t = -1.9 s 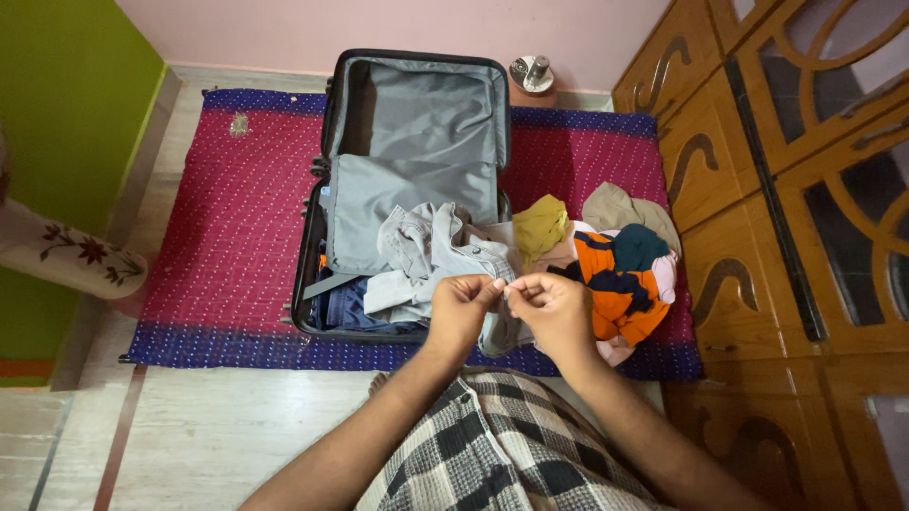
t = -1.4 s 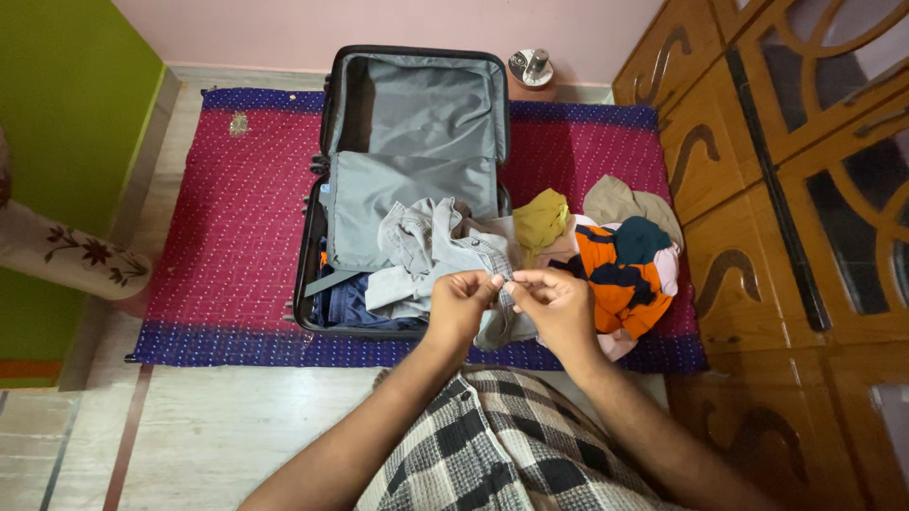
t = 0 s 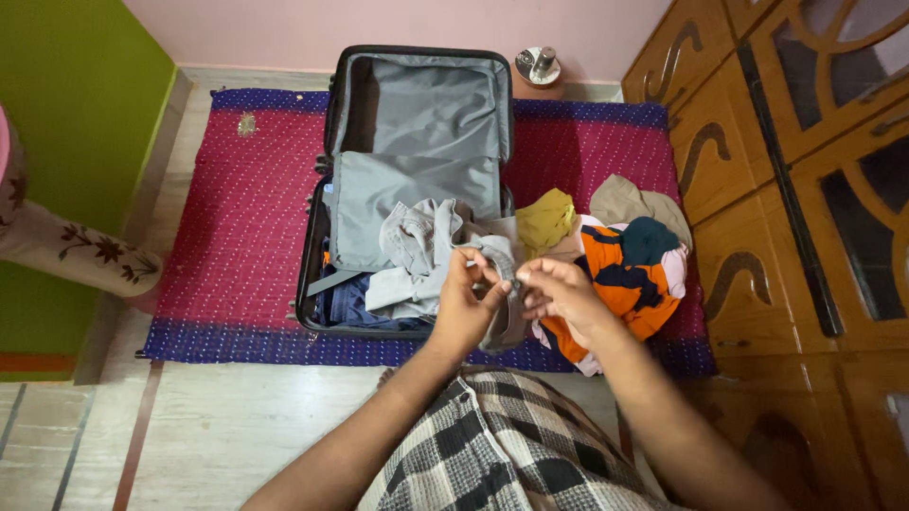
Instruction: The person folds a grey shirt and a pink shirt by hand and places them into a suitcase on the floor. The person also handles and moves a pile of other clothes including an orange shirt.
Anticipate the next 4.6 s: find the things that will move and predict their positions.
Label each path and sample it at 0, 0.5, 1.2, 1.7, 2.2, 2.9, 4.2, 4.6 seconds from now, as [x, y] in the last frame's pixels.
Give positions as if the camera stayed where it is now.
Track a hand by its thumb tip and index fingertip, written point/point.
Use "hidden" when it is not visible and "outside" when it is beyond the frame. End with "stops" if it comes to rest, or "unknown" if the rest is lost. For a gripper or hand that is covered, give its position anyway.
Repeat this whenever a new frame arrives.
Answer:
grey denim shirt: [440, 258] [457, 261] [457, 282] [456, 276] [429, 272] [451, 248] [455, 91] [402, 195]
left hand: [506, 286]/[482, 267] [457, 261]/[436, 250] [469, 289]/[474, 258] [437, 260]/[414, 246] [412, 233]/[430, 232] [413, 194]/[435, 182] unknown
right hand: [526, 273]/[519, 278] [507, 287]/[501, 278] [515, 249]/[496, 256] [480, 249]/[480, 244] [443, 320]/[430, 292] [506, 236]/[502, 221] outside [498, 140]/[493, 123]

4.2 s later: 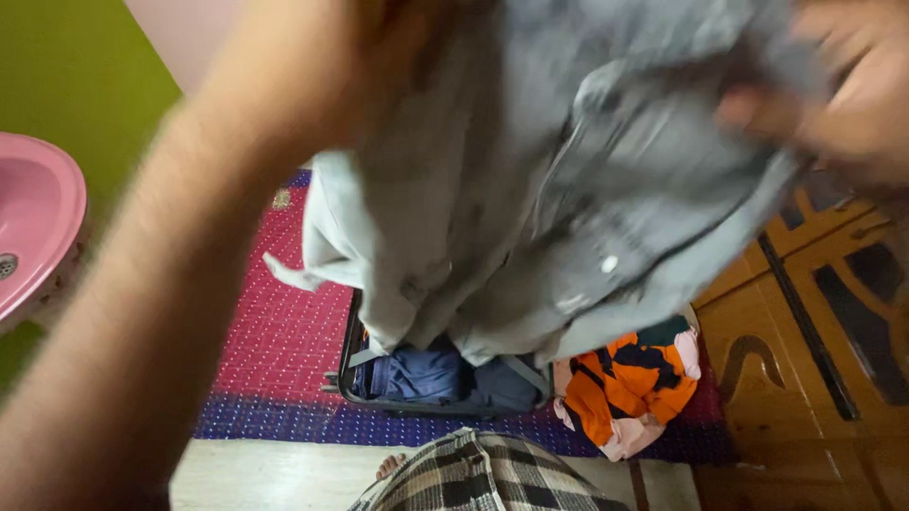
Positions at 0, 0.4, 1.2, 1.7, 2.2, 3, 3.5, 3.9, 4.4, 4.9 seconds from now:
grey denim shirt: [547, 185] [499, 270] [496, 279] [494, 293] [540, 227] [629, 217] [650, 207] [586, 205] [518, 230] [471, 197]
right hand: [710, 131]/[708, 122] [582, 227]/[570, 211] [521, 214]/[546, 216] [523, 218]/[549, 178] [598, 122]/[615, 102] unknown

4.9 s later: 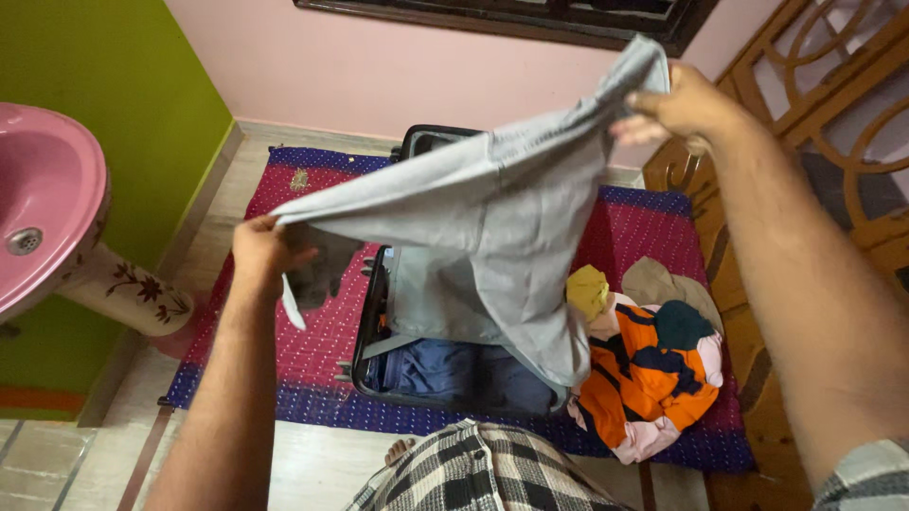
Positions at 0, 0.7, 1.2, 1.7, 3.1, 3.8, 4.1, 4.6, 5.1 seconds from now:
grey denim shirt: [504, 199] [464, 66] [471, 275] [467, 326] [493, 304] [485, 304] stops
left hand: [287, 221]/[297, 217] [214, 124]/[222, 108] [272, 306]/[277, 291] [282, 338]/[283, 327] [517, 272]/[505, 236] [481, 386]/[500, 361] [478, 402]/[493, 383] [484, 387]/[468, 382] [494, 389]/[477, 360]
right hand: [635, 97]/[630, 85] [677, 88]/[687, 51] [592, 340]/[587, 321] [581, 429]/[554, 416] [568, 454]/[556, 431] [581, 456]/[566, 438] [566, 396]/[563, 385] [505, 317]/[516, 287] [527, 393]/[503, 352]

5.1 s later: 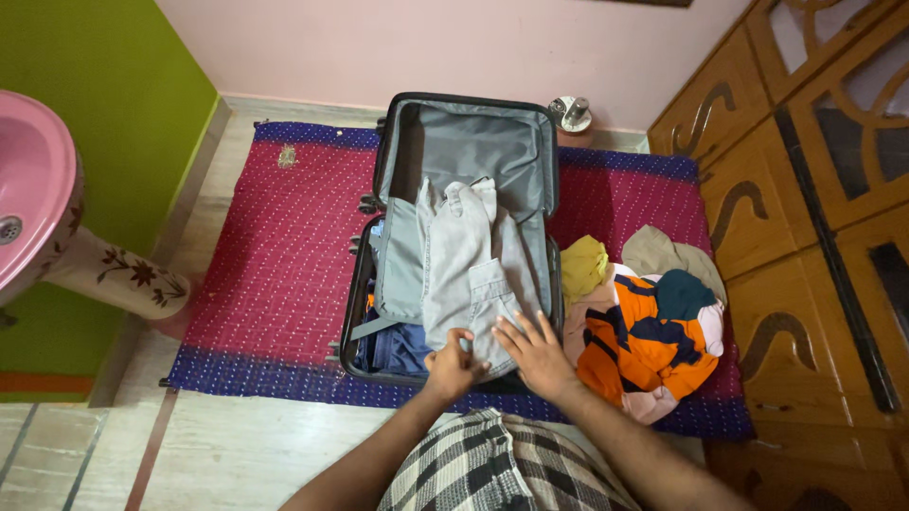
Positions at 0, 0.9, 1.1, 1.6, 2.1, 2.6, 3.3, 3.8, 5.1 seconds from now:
grey denim shirt: [476, 277] [491, 300] [491, 299] [491, 304] [489, 290] [485, 287] [492, 309] [484, 325] [495, 298]
left hand: [487, 366]/[469, 338] [469, 393]/[474, 366] [470, 388]/[470, 368] [481, 373]/[477, 353] [471, 302]/[446, 269] [453, 339]/[433, 325] [463, 355]/[433, 328] [462, 357]/[450, 315] [473, 323]/[463, 315]
right hand: [519, 370]/[494, 329] [522, 398]/[509, 366] [522, 395]/[516, 364] [532, 385]/[525, 342] [516, 289]/[517, 264] [503, 338]/[501, 299] [521, 364]/[490, 334] [508, 349]/[496, 331] [539, 313]/[542, 314]

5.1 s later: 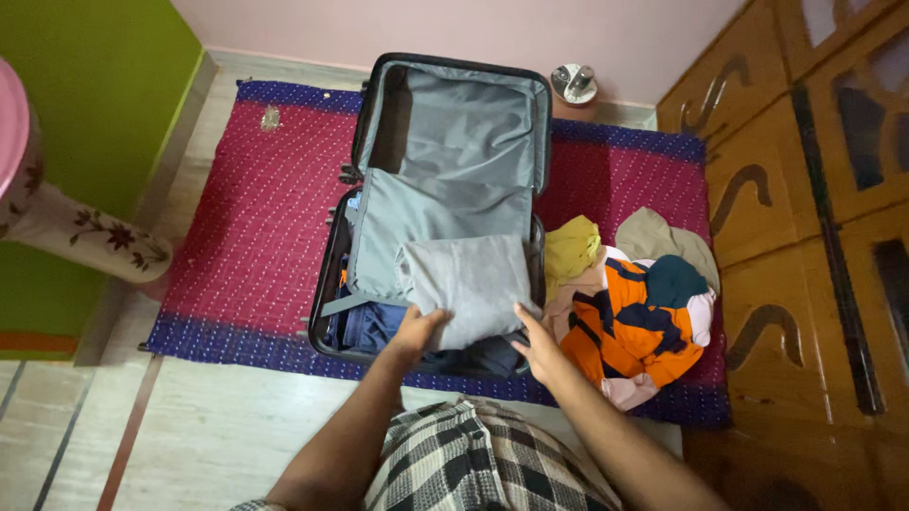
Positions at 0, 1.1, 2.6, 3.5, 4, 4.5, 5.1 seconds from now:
grey denim shirt: [472, 288] [446, 228] [423, 139] stops
left hand: [449, 313]/[440, 303] [407, 251]/[395, 223] [381, 139]/[374, 125] [478, 297]/[471, 255] [529, 365]/[534, 326] [547, 374]/[563, 333] [563, 358]/[580, 322]
right hand: [518, 305]/[524, 303] [488, 246]/[489, 235] [449, 160]/[470, 139] [491, 312]/[510, 277] [537, 368]/[542, 331] [554, 380]/[564, 346] [618, 382]/[635, 375]

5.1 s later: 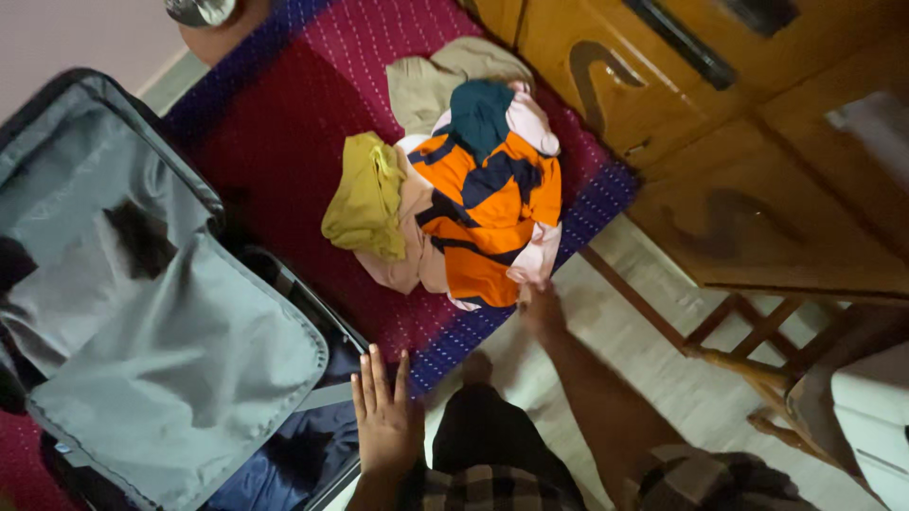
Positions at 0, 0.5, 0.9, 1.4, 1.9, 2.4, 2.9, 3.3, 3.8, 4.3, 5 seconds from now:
light pink shirt: [535, 258] [529, 267] [503, 281] [479, 256] [405, 329] [281, 396] outside outside outside outside outside
orange and navy shirt: [487, 210] [487, 210] [486, 208] [388, 167] [395, 192] stops
dark teal garment: [480, 115] [480, 115] [487, 125] [437, 176] [466, 144] stops
left hand: [420, 399]/[400, 354] [427, 404]/[411, 357] [441, 416]/[419, 358] [449, 322]/[393, 273] [372, 342]/[336, 281] outside/[90, 447] outside outside outside outside outside
right hand: [516, 298]/[524, 277] [514, 293]/[509, 280] [513, 279]/[510, 269] [441, 324]/[437, 310] [452, 444]/[448, 421] [419, 347]/[395, 330] [232, 407]/[184, 345] outside outside outside [231, 425]/[209, 395]

